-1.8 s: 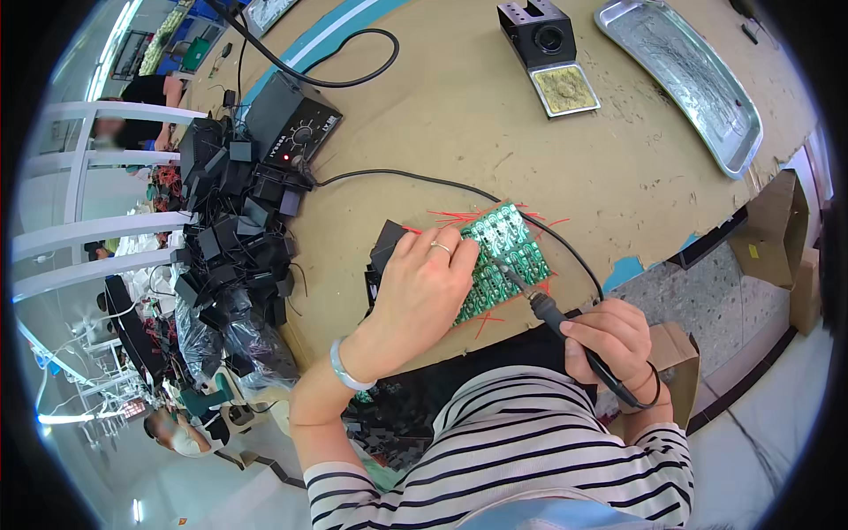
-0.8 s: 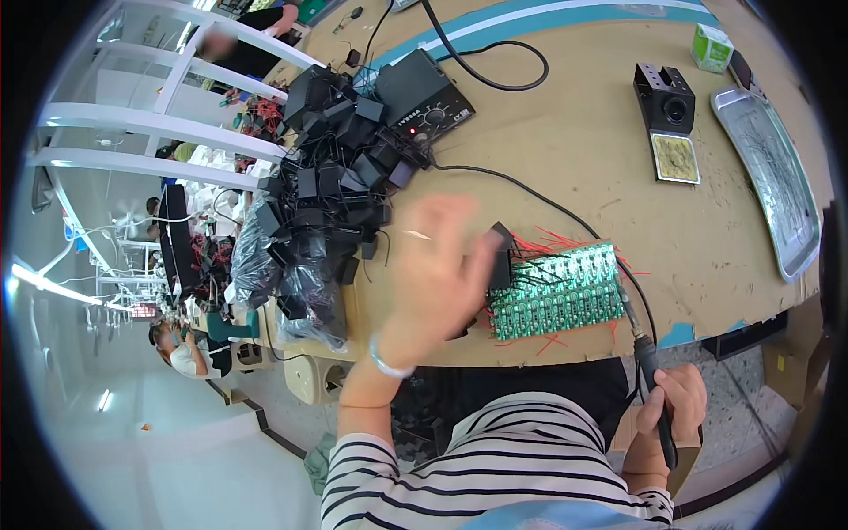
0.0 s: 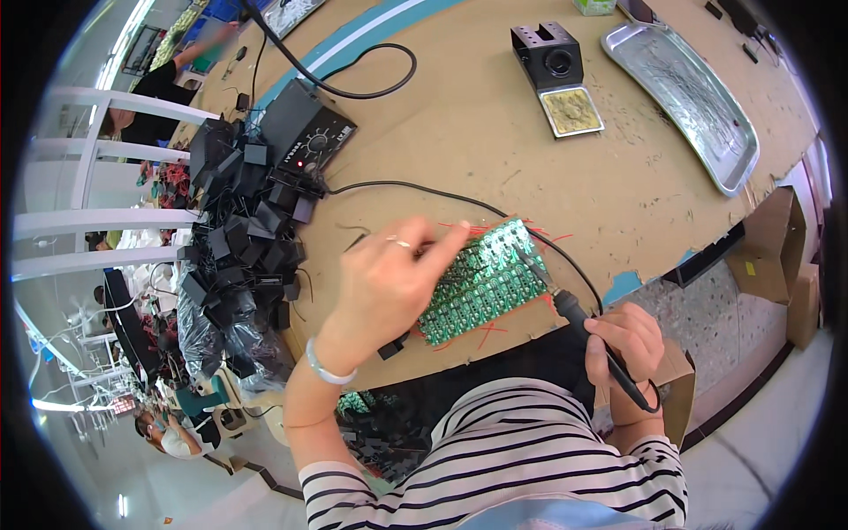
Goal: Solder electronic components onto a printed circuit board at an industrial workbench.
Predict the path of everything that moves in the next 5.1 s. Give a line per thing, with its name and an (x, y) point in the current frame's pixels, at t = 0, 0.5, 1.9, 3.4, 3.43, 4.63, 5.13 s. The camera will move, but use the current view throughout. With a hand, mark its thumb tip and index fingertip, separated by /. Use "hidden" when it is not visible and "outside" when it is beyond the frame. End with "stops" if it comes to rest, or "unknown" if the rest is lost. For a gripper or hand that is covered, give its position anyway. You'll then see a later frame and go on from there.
soldering iron: (571, 309) (552, 293) (579, 307) (576, 319) (576, 319) (583, 321) (582, 316)
black capacitor with wire leads: (358, 244) (390, 236) (406, 212) (428, 209) (432, 210) (450, 222) (444, 218)
left hand: (430, 250)/(456, 224) (459, 254)/(480, 240) (467, 255)/(473, 233) (466, 244)/(474, 235) (471, 250)/(478, 243) (490, 267)/(489, 263) (484, 264)/(483, 260)
right hand: (591, 329)/(591, 321) (574, 311)/(572, 304) (597, 335)/(597, 324) (597, 340)/(597, 331) stops

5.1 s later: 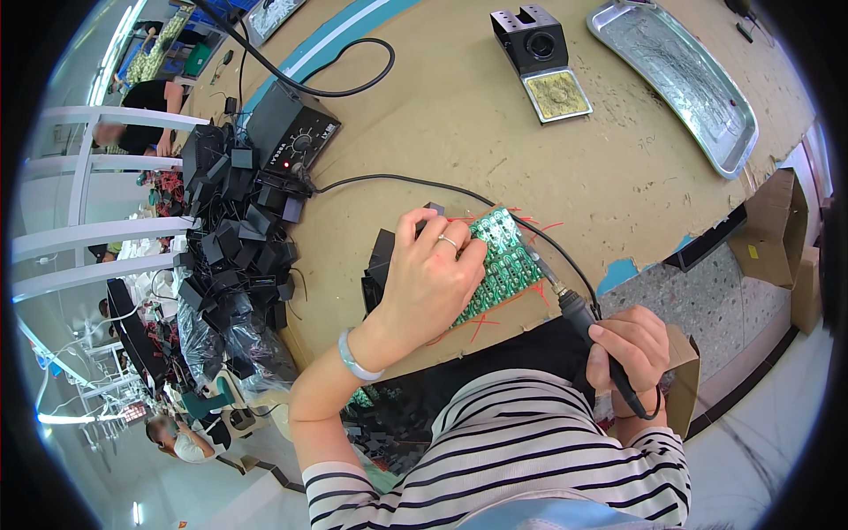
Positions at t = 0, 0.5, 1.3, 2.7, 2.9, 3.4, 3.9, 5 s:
soldering iron: (576, 310) (591, 301) (581, 306) (558, 281) (556, 281) (569, 294) (586, 293) (595, 309)
black capacitor with wire leads: hidden hidden (406, 206) (395, 211) (395, 212) (401, 207) hidden (437, 184)
left hand: (474, 258)/(472, 254) (241, 229)/(195, 236) (301, 278)/(286, 268) (485, 215)/(482, 212) (484, 213)/(480, 209) (483, 214)/(478, 212) (479, 218)/(475, 210) (408, 171)/(410, 167)
right hand: (595, 335)/(593, 328) (612, 328)/(611, 317) (606, 333)/(602, 325) (581, 299)/(580, 292) (577, 301)/(576, 293) (586, 319)/(581, 311) (604, 321)/(605, 310) (611, 332)/(614, 323)

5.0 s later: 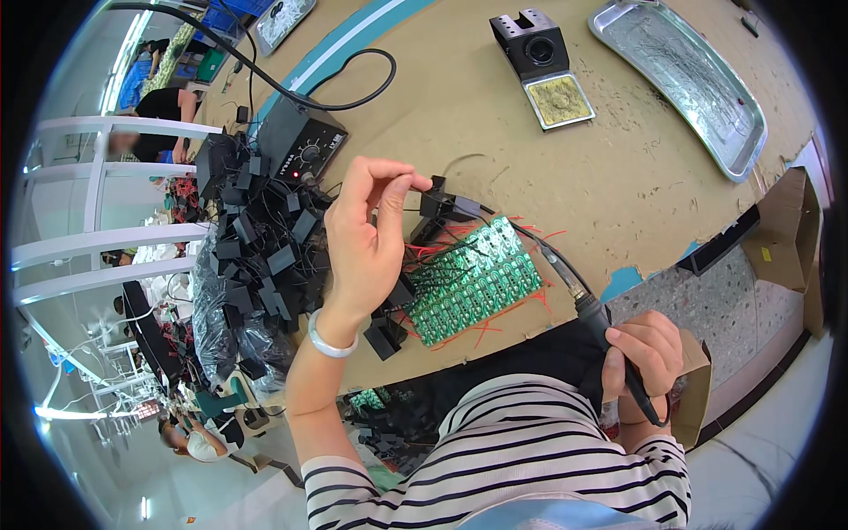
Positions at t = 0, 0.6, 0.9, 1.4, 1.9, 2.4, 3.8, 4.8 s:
soldering iron: (594, 315) (585, 315) (585, 314) (580, 304) (570, 279) (558, 281) (562, 293) (600, 292)
left hand: (405, 181)/(407, 177) (462, 254)/(473, 242) (419, 228)/(423, 225) (437, 207)/(458, 199) (490, 218)/(493, 212) (493, 219)/(492, 214) (491, 222)/(492, 216) (434, 195)/(437, 190)
right hand: (610, 339)/(611, 331) (604, 342)/(605, 332) (604, 342)/(605, 335) (602, 327)/(602, 318) (595, 299)/(595, 292) (580, 303)/(579, 294) (581, 311)/(577, 309) (619, 318)/(619, 308)

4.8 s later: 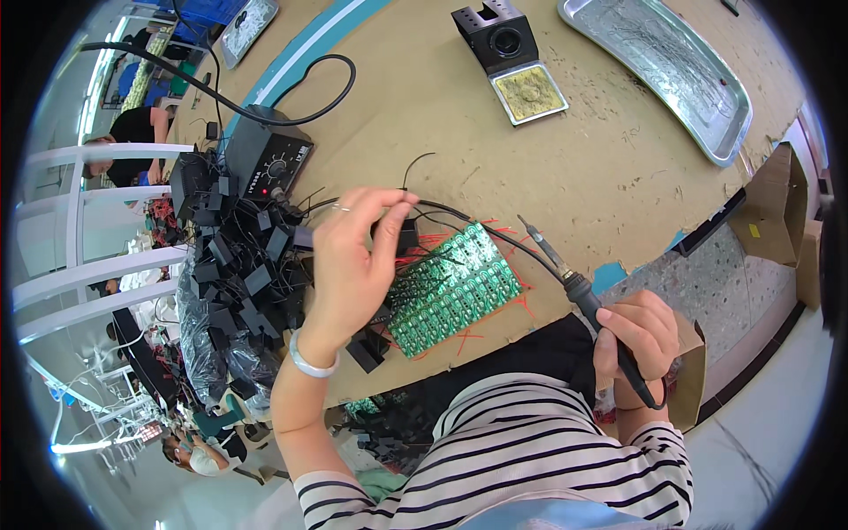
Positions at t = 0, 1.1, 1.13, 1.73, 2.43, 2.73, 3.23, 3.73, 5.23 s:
soldering iron: (582, 293) (554, 309) (553, 309) (543, 317) (589, 311) (587, 310) (588, 310) hidden (535, 324)
black capacitor with wire leads: (398, 203) (398, 203) (398, 203) (398, 203) (398, 203) (398, 203) (398, 203) hidden (402, 222)
black capacitor with wire leads: hidden (443, 185) (443, 185) (449, 184) (451, 185) (452, 185) (447, 185) (434, 200) (434, 200)
left hand: (399, 206)/(403, 199) (468, 250)/(474, 244) (469, 250)/(476, 243) (475, 251)/(480, 241) (475, 253)/(478, 242) (471, 252)/(478, 243) (471, 250)/(478, 240) (430, 159)/(416, 149) (464, 257)/(465, 247)
right hand: (603, 318)/(602, 310) (578, 330)/(570, 325) (577, 330)/(571, 325) (564, 338)/(558, 341) (606, 339)/(601, 335) stops

